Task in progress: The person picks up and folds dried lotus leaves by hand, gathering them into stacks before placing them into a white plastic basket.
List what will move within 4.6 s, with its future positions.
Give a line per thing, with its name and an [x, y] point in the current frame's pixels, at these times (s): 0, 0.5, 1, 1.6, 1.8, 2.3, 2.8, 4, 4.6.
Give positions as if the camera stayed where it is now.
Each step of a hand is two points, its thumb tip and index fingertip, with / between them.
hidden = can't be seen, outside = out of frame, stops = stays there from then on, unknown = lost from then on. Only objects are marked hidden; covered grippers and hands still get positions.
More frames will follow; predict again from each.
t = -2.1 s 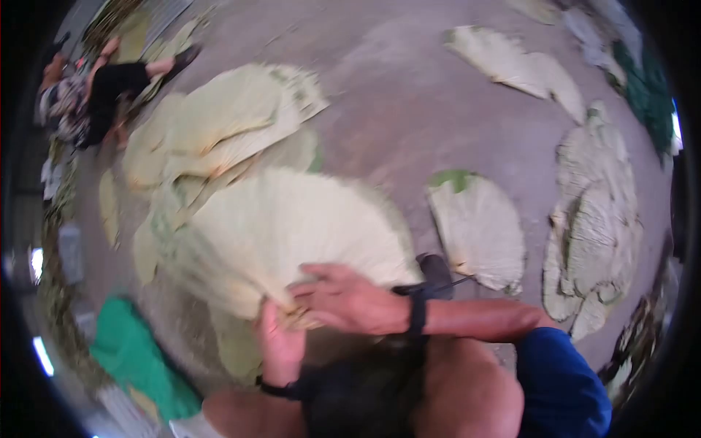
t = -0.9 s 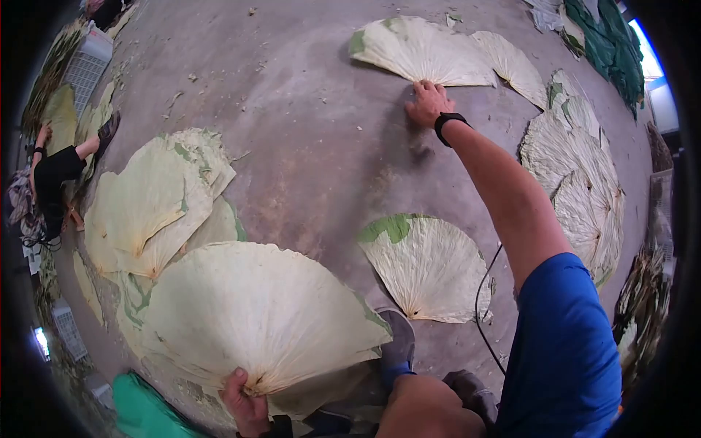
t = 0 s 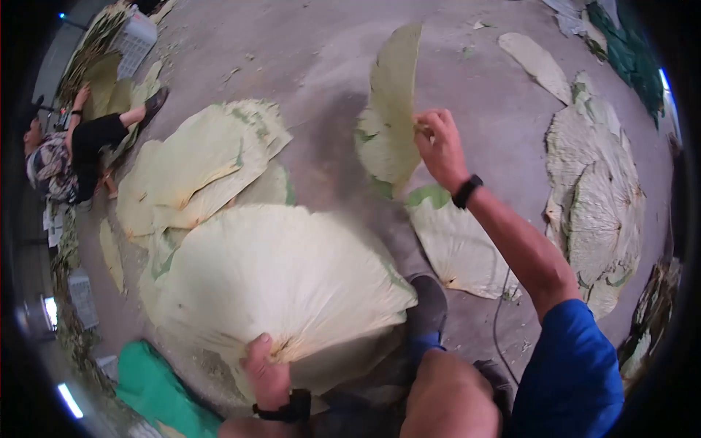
stack of dried lotus leaves: [279, 279] [239, 318] [246, 320] [204, 325] [177, 348] [168, 360] [169, 363] [237, 321] [243, 315]
folded lotus leaf with green corner: [391, 112] [219, 327] [243, 321] [606, 194] [590, 199] stops
folded lotus leaf with green patch: [462, 246] [462, 246] [462, 246] [462, 246] [449, 211] [459, 145] stops
folded lotus leaf with green rim: hidden hidden hidden [334, 342] [334, 342] [334, 342] [337, 359] [379, 183] [254, 292]
left hand: [271, 341]/[260, 329] [247, 362]/[242, 341] [249, 370]/[249, 361] [200, 384]/[202, 378] [178, 401]/[179, 395] [174, 415]/[171, 407] [174, 415]/[168, 404] [243, 375]/[225, 356] [250, 361]/[248, 342]
right hand: [420, 139]/[417, 125] [295, 387]/[265, 376] [310, 379]/[282, 368] [482, 298]/[477, 272] [456, 274]/[444, 255] [313, 316]/[286, 291] [334, 338]/[329, 321] [378, 249]/[373, 235] [296, 379]/[273, 370]

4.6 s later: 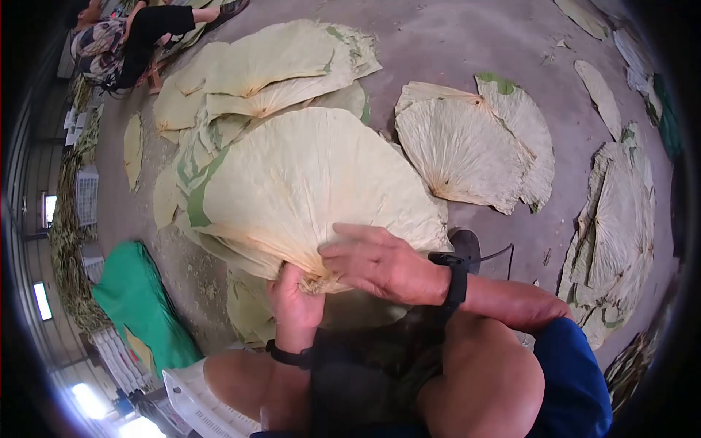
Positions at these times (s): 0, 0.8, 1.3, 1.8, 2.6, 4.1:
stack of dried lotus leaves: [312, 197] [333, 210] [334, 211] [326, 201] [341, 209] [309, 204]
folded lotus leaf with green rim: [318, 186] [328, 201] [329, 204] [317, 197] hidden hidden
pale wrinkled lotus leaf: [460, 151] [460, 151] [469, 141] [425, 130] [356, 192] hidden
pale lotus leaf with brownish fold: [433, 93] [433, 93] [433, 93] [433, 93] [433, 93] [315, 194]
left hand: [295, 257]/[296, 236] [312, 264]/[310, 252] [310, 262]/[299, 242] [310, 261]/[302, 246] [323, 259]/[313, 241] [294, 260]/[288, 235]
right hand: [350, 284]/[332, 265] [356, 286]/[342, 268] [442, 192]/[438, 178] [422, 189]/[419, 166] [395, 212]/[384, 198] [336, 293]/[319, 271]

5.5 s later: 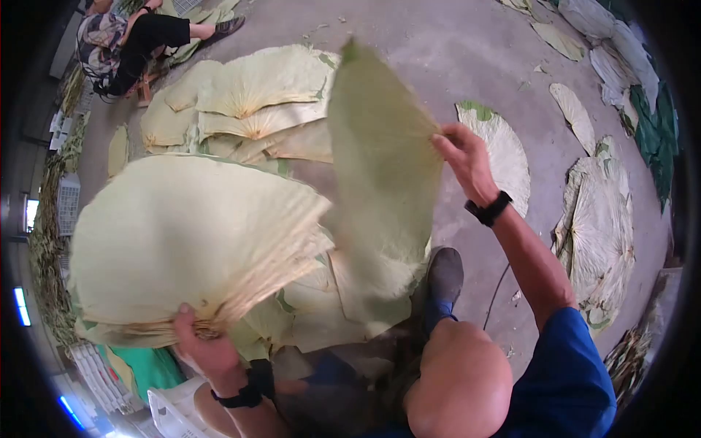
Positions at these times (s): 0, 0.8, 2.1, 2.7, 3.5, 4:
stack of dried lotus leaves: [192, 241] [290, 203] [201, 238] [238, 217] outside outside
pale green folded lotus leaf: [378, 175] [295, 191] [191, 230] [219, 205] hidden hidden
pale fan-shaped lotus leaf: hidden hidden [400, 247] [438, 133] outside outside
left hand: [197, 311]/[187, 301] [282, 283]/[273, 259] [189, 296]/[188, 289] [233, 300]/[222, 281] outside/[214, 421] outside
right hand: [433, 142]/[432, 137] [335, 290]/[312, 273] [349, 250]/[344, 244] [507, 148]/[498, 139] outside outside

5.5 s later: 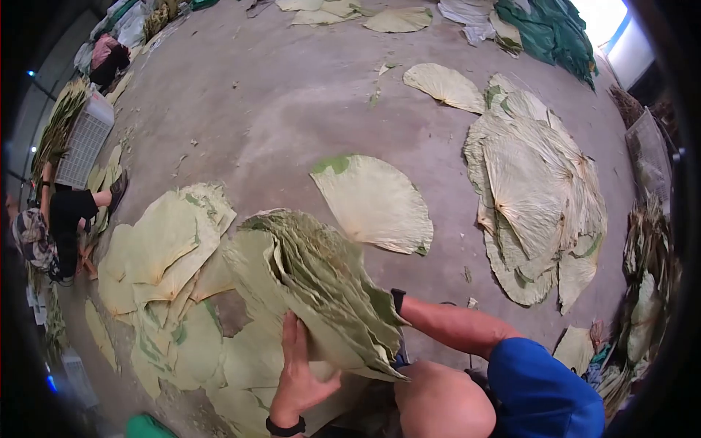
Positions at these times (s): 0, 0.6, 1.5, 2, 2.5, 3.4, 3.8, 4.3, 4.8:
stack of dried lotus leaves: [312, 290] [288, 297] [178, 426] hidden hidden hidden outside [238, 387] [259, 313]
pale fan-shaped lotus leaf: [345, 279] [273, 254] [195, 416] outside hidden hidden outside [204, 418] [263, 396]
left hand: [336, 370]/[303, 321] [303, 315]/[298, 306] outside outside unknown
right hand: [332, 324]/[309, 307] [313, 308]/[312, 309] outside/[205, 423] unknown

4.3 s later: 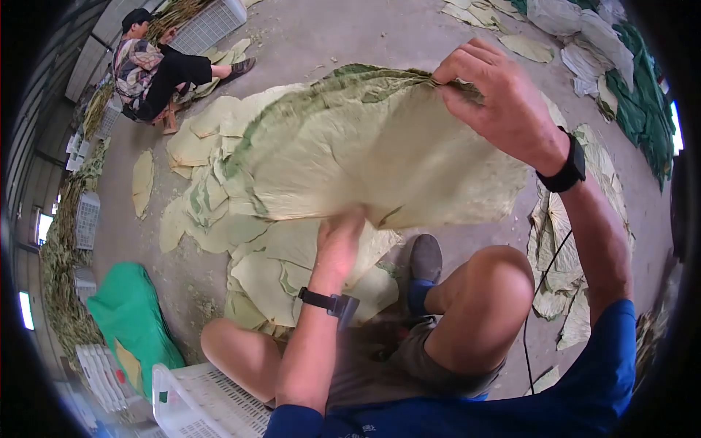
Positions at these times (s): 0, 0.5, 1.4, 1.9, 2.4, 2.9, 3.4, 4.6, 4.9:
stack of dried lotus leaves: [378, 153] [413, 125] [272, 163] [235, 213] [256, 227] [217, 265] [188, 242] [212, 264] [194, 247]
pale fan-shaped lotus leaf: [323, 170] [391, 176] stops
left hand: [358, 216]/[345, 199] [310, 253]/[304, 242] [298, 266]/[284, 240] [270, 295]/[252, 255] [254, 286]/[261, 275] [222, 296]/[231, 277] [267, 294]/[272, 283] [220, 309]/[223, 290] [234, 302]/[236, 278]
right hand: [447, 93]/[448, 85] [451, 98]/[450, 94] [373, 78]/[370, 64] [280, 78]/[296, 58] [273, 167]/[253, 124] [276, 340]/[244, 323] [244, 312]/[235, 264] [253, 329]/[218, 292] [258, 345]/[232, 263]

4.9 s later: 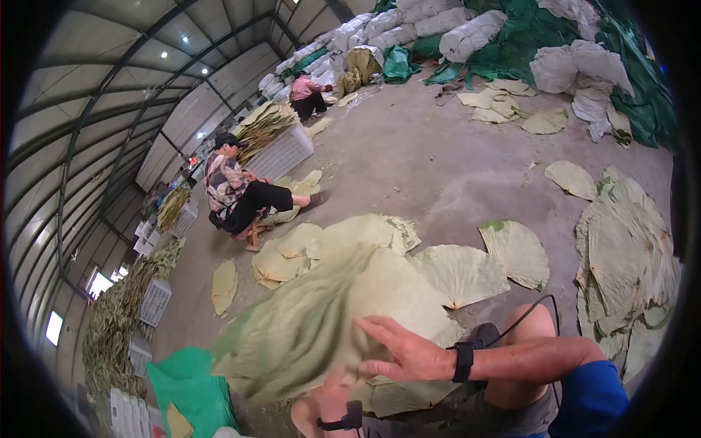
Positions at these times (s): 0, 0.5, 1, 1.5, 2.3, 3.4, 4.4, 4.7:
stack of dried lotus leaves: [323, 323] [335, 317] [330, 318] [329, 318] [337, 318] [346, 325] [331, 335] [320, 327]
left hand: [339, 365]/[341, 352] [371, 362]/[373, 345] [370, 370]/[376, 358] [348, 374]/[356, 344] [363, 366]/[364, 349] [367, 374]/[357, 362] [361, 375]/[357, 367] [366, 370]/[358, 356]
right hand: [367, 368]/[359, 322] [371, 388]/[359, 327] [359, 390]/[343, 334] [360, 371]/[344, 340] [358, 372]/[355, 354] [367, 371]/[361, 367] [369, 375]/[361, 367] [358, 365]/[360, 342]

